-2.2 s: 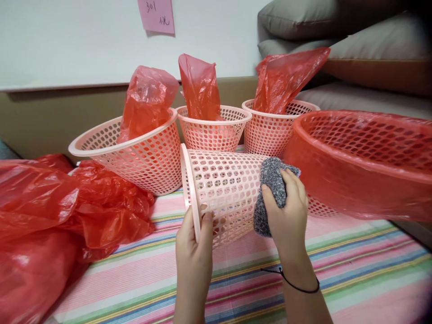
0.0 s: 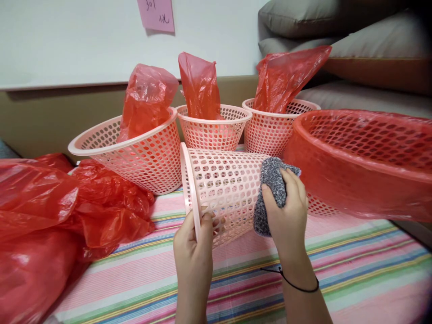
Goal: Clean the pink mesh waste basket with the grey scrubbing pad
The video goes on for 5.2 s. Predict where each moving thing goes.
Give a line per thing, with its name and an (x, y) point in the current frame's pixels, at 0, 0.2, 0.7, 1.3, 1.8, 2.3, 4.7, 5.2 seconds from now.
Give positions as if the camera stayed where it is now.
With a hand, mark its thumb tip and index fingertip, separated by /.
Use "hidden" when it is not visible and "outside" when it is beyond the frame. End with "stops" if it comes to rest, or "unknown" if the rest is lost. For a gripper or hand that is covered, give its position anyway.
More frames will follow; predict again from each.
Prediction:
pink mesh waste basket: (225, 194) (225, 194) (222, 195) (223, 200) (259, 249) outside hidden hidden
grey scrubbing pad: (271, 193) (271, 192) (269, 192) (266, 192) (218, 289) outside outside outside
left hand: (210, 211)/(213, 218) (210, 210)/(213, 217) (195, 207)/(206, 201) (191, 215)/(193, 203) outside/(192, 306) unknown
right hand: (267, 185)/(278, 169) (268, 185)/(278, 169) (263, 185)/(273, 169) (263, 187)/(268, 169) (214, 320)/(194, 265) outside/(378, 267) outside outside

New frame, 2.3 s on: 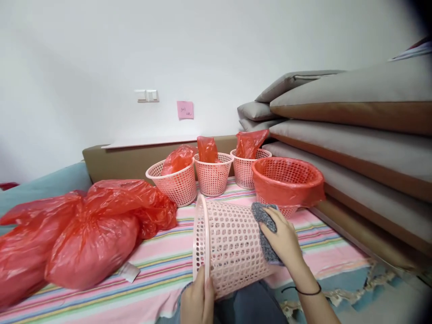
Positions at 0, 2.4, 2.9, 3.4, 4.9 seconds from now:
pink mesh waste basket: (235, 245) hidden hidden hidden (246, 281)
grey scrubbing pad: (268, 229) (266, 249) (263, 244) (225, 242) (238, 253)
right hand: (262, 221)/(261, 209) (257, 241)/(262, 227) (257, 241)/(258, 225) (220, 246)/(218, 223) (232, 248)/(231, 227)

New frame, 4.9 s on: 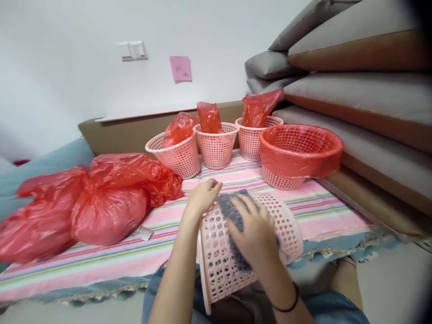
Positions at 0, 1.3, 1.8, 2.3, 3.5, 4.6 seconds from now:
pink mesh waste basket: (246, 243) (240, 233) (240, 233) (238, 232) (242, 237) (237, 235)
grey scrubbing pad: (240, 221) hidden hidden (230, 189) (241, 193) (242, 216)
left hand: (222, 183)/(221, 188) (222, 183)/(215, 184) (219, 179)/(215, 186) (218, 178)/(215, 184) (218, 184)/(214, 184) (216, 178)/(212, 180)

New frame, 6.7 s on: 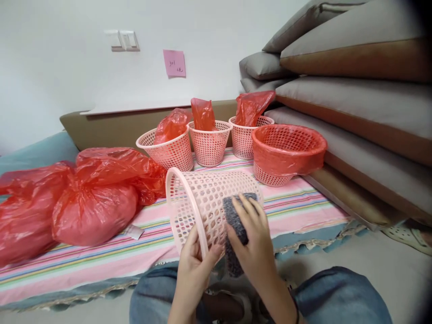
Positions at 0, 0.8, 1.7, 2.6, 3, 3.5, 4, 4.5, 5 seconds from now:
pink mesh waste basket: (213, 210) (221, 229) (214, 238) (219, 226) stops
grey scrubbing pad: (238, 228) (214, 248) (257, 219) (216, 249) stops
left hand: (220, 241)/(209, 217) (188, 250)/(193, 247) (185, 242)/(171, 221) (195, 228)/(181, 210) (195, 224)/(192, 208) (198, 226)/(196, 211) (196, 225)/(193, 209) (196, 230)/(194, 215) (195, 228)/(193, 213)
right hand: (232, 225)/(232, 200) (200, 261)/(194, 241) (250, 214)/(250, 197) (266, 216)/(266, 207) (265, 214)/(263, 214) (265, 216)/(264, 215) (265, 214)/(265, 215) (266, 217)/(266, 216) (263, 215)/(264, 214)

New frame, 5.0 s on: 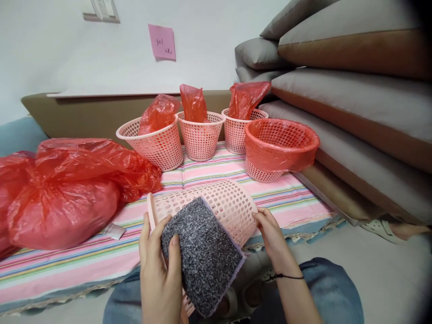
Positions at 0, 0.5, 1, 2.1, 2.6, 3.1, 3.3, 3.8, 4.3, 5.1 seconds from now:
pink mesh waste basket: (205, 229) (204, 228) (204, 227) (202, 217) (202, 216) (200, 210) (201, 208) (200, 204) stops
grey scrubbing pad: (202, 255) (200, 252) (201, 240) (188, 197) (188, 195) (188, 190) (190, 187) (191, 187) stops
left hand: (176, 234)/(174, 217) (176, 231)/(174, 214) (175, 217)/(175, 201) (173, 175)/(176, 166) (174, 173)/(176, 164) (174, 167)/(176, 159) (172, 167)/(178, 155) (177, 166)/(185, 166) stops
right hand: (252, 214)/(253, 213) (252, 212)/(253, 212) (251, 209)/(254, 213) (242, 203)/(245, 206) (242, 209)/(241, 204) (243, 203)/(241, 204) (243, 199)/(239, 195) (248, 202)/(239, 196) (245, 202)/(239, 198) (245, 197)/(240, 198)

